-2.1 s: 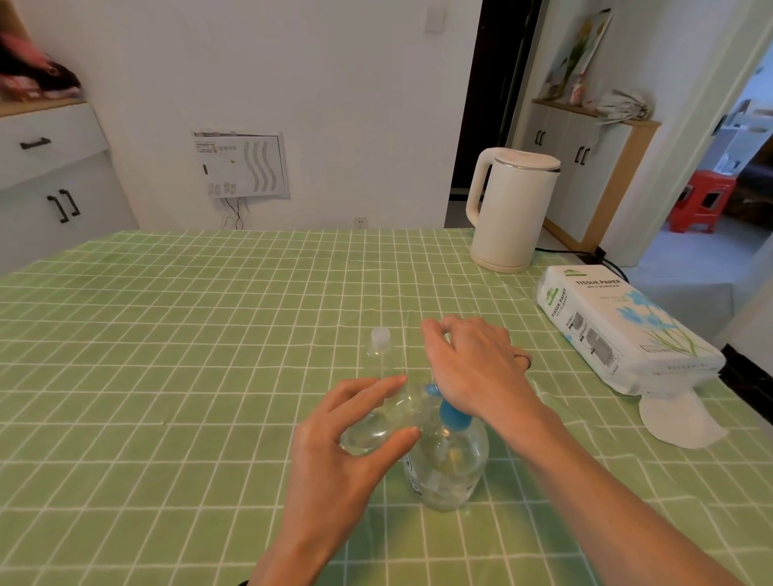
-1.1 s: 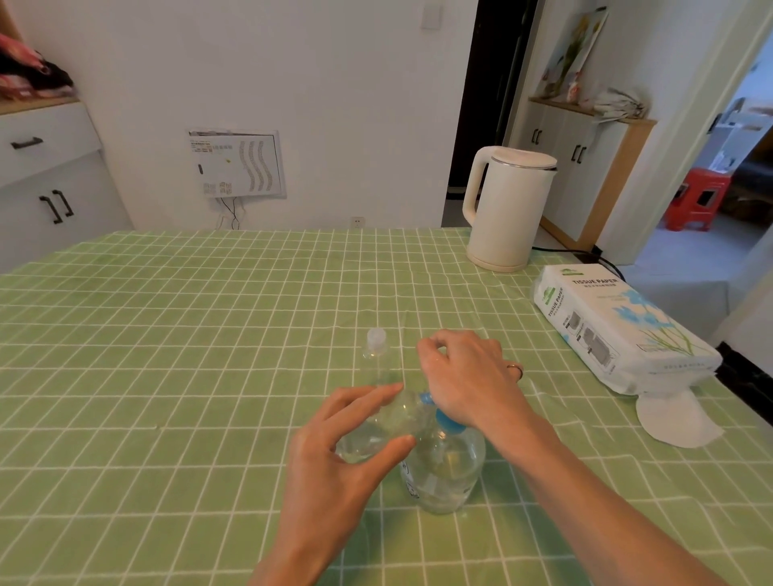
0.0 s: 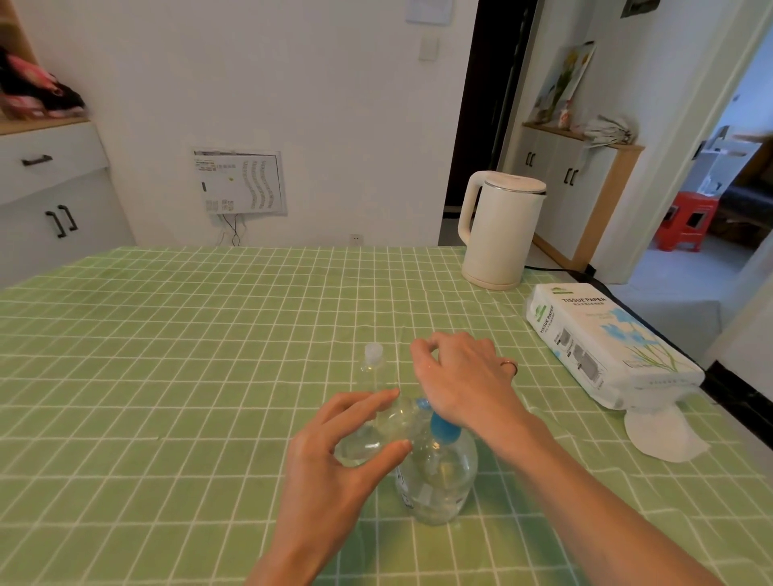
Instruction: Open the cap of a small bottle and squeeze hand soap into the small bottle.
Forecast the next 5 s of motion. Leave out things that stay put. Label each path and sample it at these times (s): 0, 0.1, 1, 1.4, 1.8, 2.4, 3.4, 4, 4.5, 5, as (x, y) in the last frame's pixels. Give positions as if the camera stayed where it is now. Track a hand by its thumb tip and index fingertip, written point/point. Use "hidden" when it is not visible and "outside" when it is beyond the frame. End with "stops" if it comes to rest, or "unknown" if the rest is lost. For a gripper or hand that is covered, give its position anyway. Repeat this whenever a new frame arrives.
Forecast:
right hand: (421, 334)/(419, 362) (422, 336)/(419, 367) (420, 348)/(415, 375) (417, 334)/(413, 356) (420, 351)/(415, 374) (421, 348)/(415, 380) (420, 341)/(422, 380) (418, 353)/(433, 386) (419, 358)/(434, 385) (416, 347)/(425, 385)

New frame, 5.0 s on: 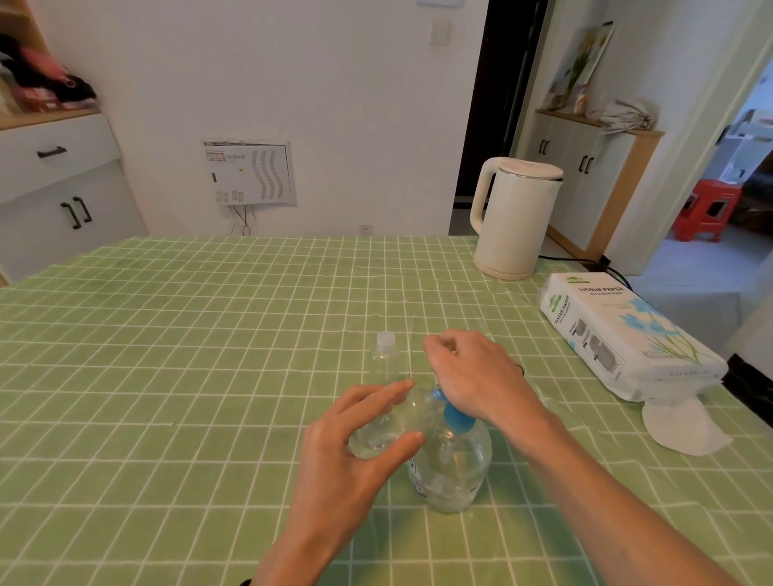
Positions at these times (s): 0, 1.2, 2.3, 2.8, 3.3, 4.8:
right hand: (430, 336)/(439, 375) (441, 331)/(423, 357) (467, 385)/(438, 429) (472, 384)/(431, 426) stops

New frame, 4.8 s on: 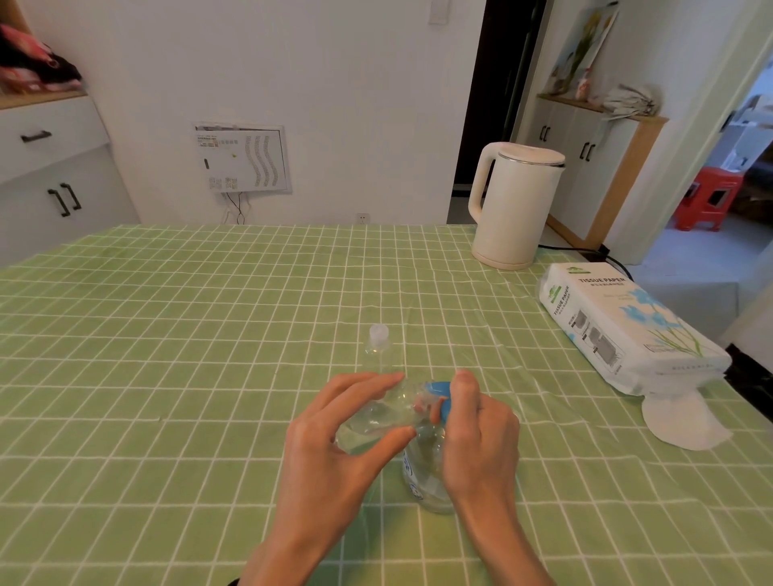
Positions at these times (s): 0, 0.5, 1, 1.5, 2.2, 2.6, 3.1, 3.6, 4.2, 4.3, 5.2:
right hand: (466, 376)/(421, 429) (469, 374)/(423, 433) (459, 390)/(444, 436) (461, 385)/(439, 432) (458, 383)/(433, 435) (464, 368)/(416, 425) (459, 388)/(436, 435) (462, 377)/(431, 436) (464, 375)/(436, 434) stops

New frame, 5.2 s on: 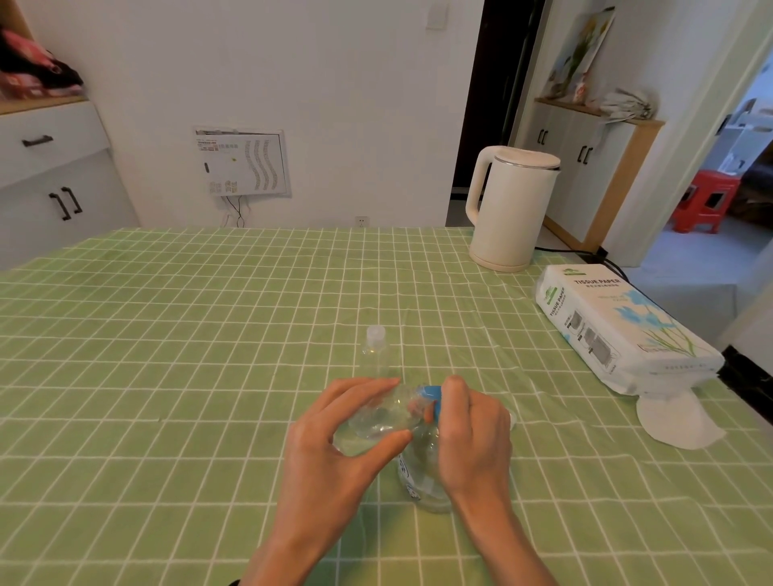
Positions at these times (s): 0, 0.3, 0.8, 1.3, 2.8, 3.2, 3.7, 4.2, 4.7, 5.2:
right hand: (453, 386)/(433, 430) (459, 373)/(426, 432) (455, 382)/(431, 435) (453, 385)/(429, 432) (453, 382)/(417, 434) (458, 374)/(422, 435) (459, 373)/(418, 431) (455, 380)/(426, 436) (454, 380)/(422, 430) (458, 372)/(414, 426)

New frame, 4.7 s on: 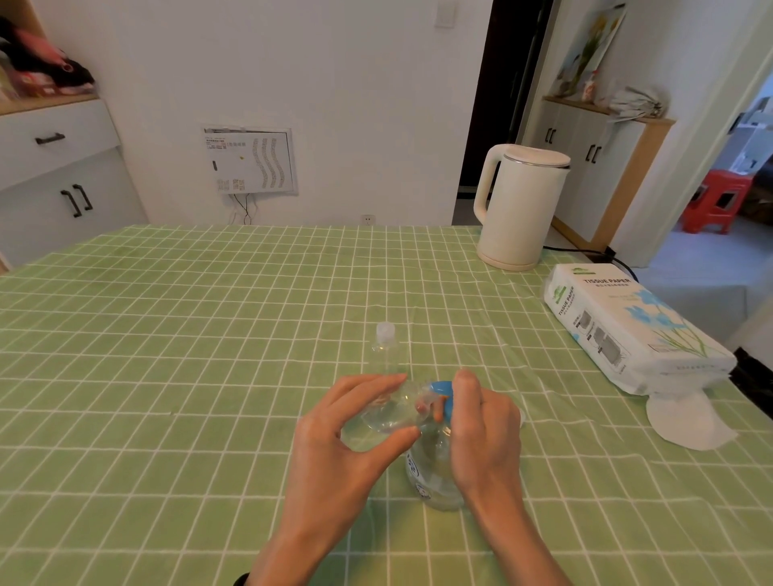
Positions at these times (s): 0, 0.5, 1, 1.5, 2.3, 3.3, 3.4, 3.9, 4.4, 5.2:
right hand: (465, 377)/(433, 426) (469, 369)/(424, 422) (468, 371)/(425, 419) (462, 380)/(432, 422) (465, 377)/(430, 422) (468, 370)/(426, 423) (463, 377)/(436, 428) (490, 340)/(423, 379) (444, 307)/(449, 354) (442, 302)/(424, 326)

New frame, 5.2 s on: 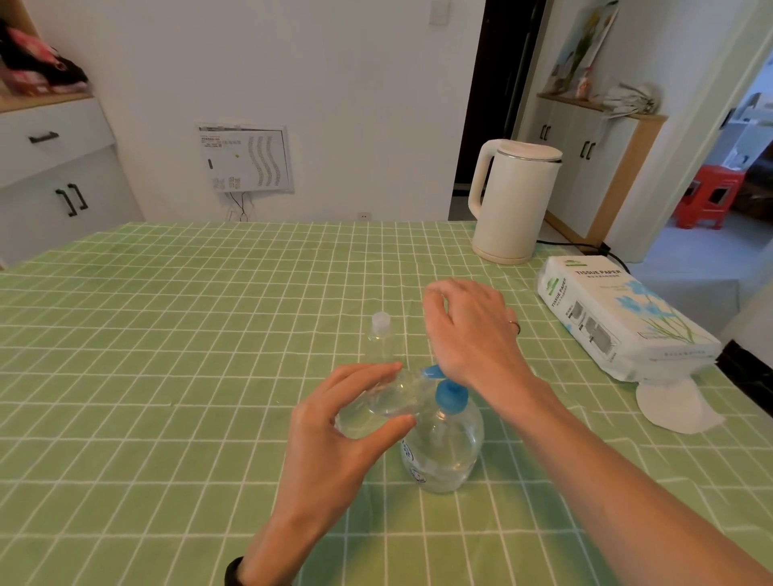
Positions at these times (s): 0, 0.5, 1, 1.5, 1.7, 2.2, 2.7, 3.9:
right hand: (435, 291)/(418, 314) (426, 296)/(434, 276) (427, 308)/(429, 315) (431, 307)/(430, 319) (429, 307)/(429, 321) (433, 305)/(430, 335) (432, 294)/(431, 324) (434, 301)/(434, 330)

